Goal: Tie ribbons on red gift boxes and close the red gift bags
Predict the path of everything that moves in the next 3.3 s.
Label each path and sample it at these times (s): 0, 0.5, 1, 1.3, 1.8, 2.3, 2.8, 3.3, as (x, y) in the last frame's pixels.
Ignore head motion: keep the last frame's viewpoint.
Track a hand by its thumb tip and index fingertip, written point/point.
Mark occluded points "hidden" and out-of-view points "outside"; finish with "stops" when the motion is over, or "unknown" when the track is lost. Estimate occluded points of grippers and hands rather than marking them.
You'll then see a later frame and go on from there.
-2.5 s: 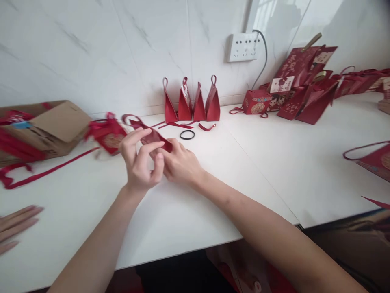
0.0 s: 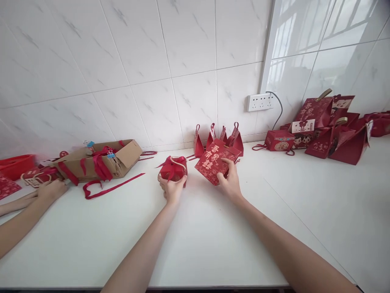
red triangular gift bag with gold characters: (216, 161) (214, 166) (211, 173) (211, 176) (214, 186) (213, 176) (217, 182) (240, 193)
left hand: (184, 175)/(162, 172) (190, 182)/(172, 162) (179, 183)/(194, 169) (188, 175)/(193, 169) unknown

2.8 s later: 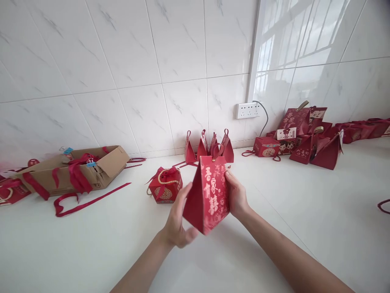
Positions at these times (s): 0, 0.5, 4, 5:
red triangular gift bag with gold characters: (208, 194) (232, 205) hidden hidden
red gift box with bow and gold rope handles: (165, 185) (165, 185) (165, 185) (199, 189)
left hand: (201, 233)/(191, 184) (206, 261)/(209, 200) (198, 202)/(199, 202) (190, 194)/(185, 182)
right hand: (223, 173)/(217, 173) (221, 174)/(214, 181) outside (200, 211)/(212, 169)

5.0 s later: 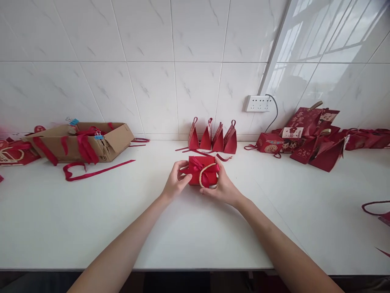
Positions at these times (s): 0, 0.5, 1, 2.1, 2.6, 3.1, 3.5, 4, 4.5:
left hand: (193, 174)/(189, 163) (192, 171)/(187, 184) (197, 179)/(197, 188) (194, 174)/(196, 182) (201, 182)/(200, 189) (175, 165)/(180, 164) (191, 168)/(189, 171) (199, 181)/(201, 183) (198, 177)/(198, 178)
right hand: (201, 190)/(215, 155) (201, 187)/(216, 155) (204, 180)/(213, 156) (224, 161)/(232, 158) (218, 164)/(218, 172) (216, 165)/(217, 174) (214, 166)/(216, 175) (217, 164)/(217, 172) (217, 165)/(217, 172)

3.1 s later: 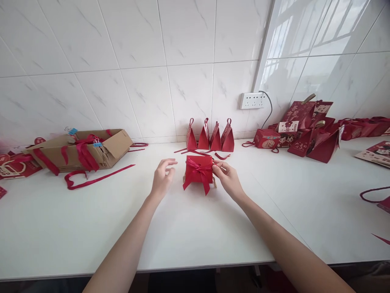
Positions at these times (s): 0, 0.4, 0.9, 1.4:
left hand: (174, 167)/(178, 166) (189, 168)/(187, 172) (198, 181)/(200, 183) (197, 177)/(197, 178)

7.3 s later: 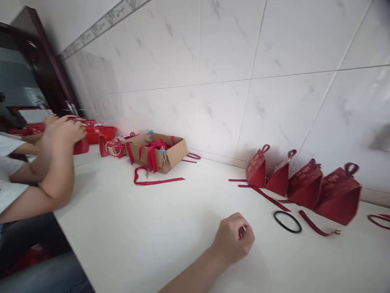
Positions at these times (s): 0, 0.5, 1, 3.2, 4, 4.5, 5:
red gift box with bow and dark red cord handles: hidden hidden (330, 234) (272, 236) (281, 241) (285, 237) (280, 245)
left hand: (250, 232)/(248, 239) (252, 236)/(248, 241) (277, 271)/(258, 215) (258, 230)/(250, 218) (272, 250)/(264, 219) (253, 222)/(250, 223) (207, 191)/(209, 198)

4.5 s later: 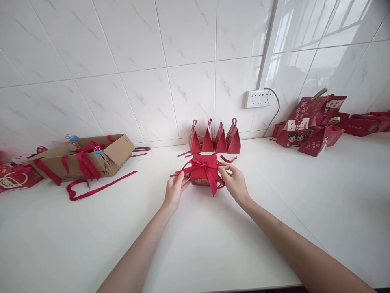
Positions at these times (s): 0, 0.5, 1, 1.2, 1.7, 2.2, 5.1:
left hand: (186, 172)/(188, 175) (152, 168)/(156, 173) (192, 176)/(187, 183) (194, 178)/(188, 185) (196, 184)/(195, 182) (198, 180)/(195, 185) (203, 190)/(197, 194)

